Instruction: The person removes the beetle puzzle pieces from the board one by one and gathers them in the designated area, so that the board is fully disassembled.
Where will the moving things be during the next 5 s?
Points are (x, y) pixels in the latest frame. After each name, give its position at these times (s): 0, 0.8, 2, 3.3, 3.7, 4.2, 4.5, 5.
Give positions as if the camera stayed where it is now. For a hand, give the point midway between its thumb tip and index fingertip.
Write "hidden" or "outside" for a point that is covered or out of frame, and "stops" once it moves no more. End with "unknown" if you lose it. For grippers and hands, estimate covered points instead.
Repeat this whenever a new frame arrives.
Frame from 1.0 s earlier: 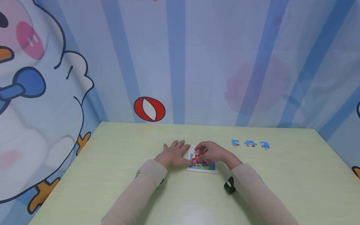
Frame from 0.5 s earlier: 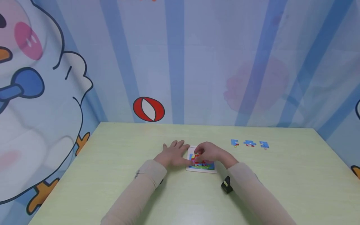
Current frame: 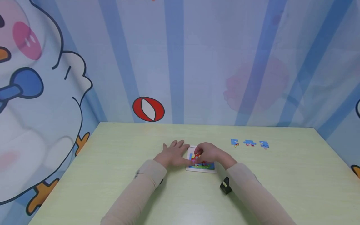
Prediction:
blue, yellow and red puzzle piece: (193, 156) (194, 155) (194, 154) (221, 150) (229, 153) (236, 155) stops
right hand: (194, 155) (193, 154) (194, 152) (219, 147) (226, 149) (232, 151) stops

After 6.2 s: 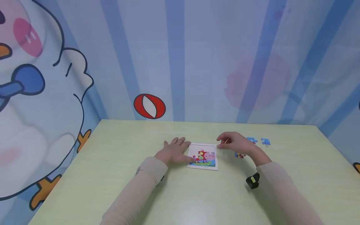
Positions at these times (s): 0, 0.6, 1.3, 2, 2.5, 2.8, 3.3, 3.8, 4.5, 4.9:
red spotted puzzle piece: (202, 155) (202, 155) (202, 154) (203, 154) (203, 153) (204, 153) (203, 152) (203, 154) (204, 153) (215, 150)
right hand: (214, 142) (201, 144) (199, 149) (199, 152) (199, 151) (200, 150) (199, 150) (200, 148) (201, 145) (211, 142)

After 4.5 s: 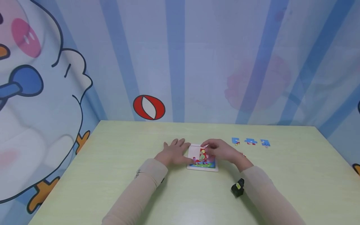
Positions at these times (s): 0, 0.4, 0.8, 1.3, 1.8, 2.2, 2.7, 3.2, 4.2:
red spotted puzzle piece: (204, 154) (215, 151) (233, 148) (250, 148) (257, 152) (255, 156) stops
right hand: (201, 146) (211, 143) (227, 141) (243, 142) (249, 144) (248, 147) (247, 148) (247, 148) (245, 145)

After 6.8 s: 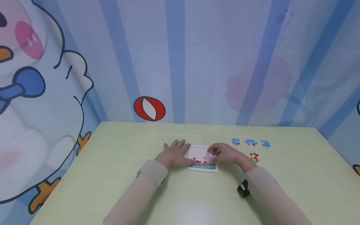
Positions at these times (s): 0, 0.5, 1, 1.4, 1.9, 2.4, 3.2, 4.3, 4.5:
pink puzzle piece: (210, 157) (210, 157) (210, 158) (210, 158) (210, 157) (211, 157) (216, 157) (256, 152) (262, 151)
right hand: (206, 153) (205, 155) (205, 155) (206, 154) (207, 154) (208, 155) (213, 154) (249, 147) (254, 146)

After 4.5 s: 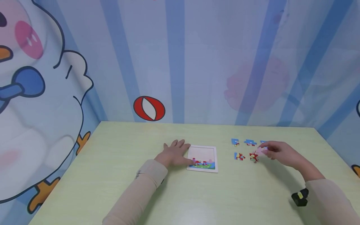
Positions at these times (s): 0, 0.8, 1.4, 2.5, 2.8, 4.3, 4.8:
pink puzzle piece: (262, 151) (269, 154) (269, 157) stops
right hand: (253, 146) (261, 150) (262, 152) (263, 153) (263, 153) (214, 144) (199, 150)

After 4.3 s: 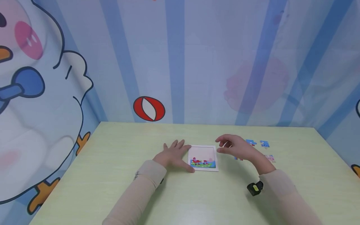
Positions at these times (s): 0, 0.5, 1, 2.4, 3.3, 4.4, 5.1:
right hand: (214, 144) (199, 151) (193, 154) (192, 159) (193, 159) (193, 158) (193, 155)

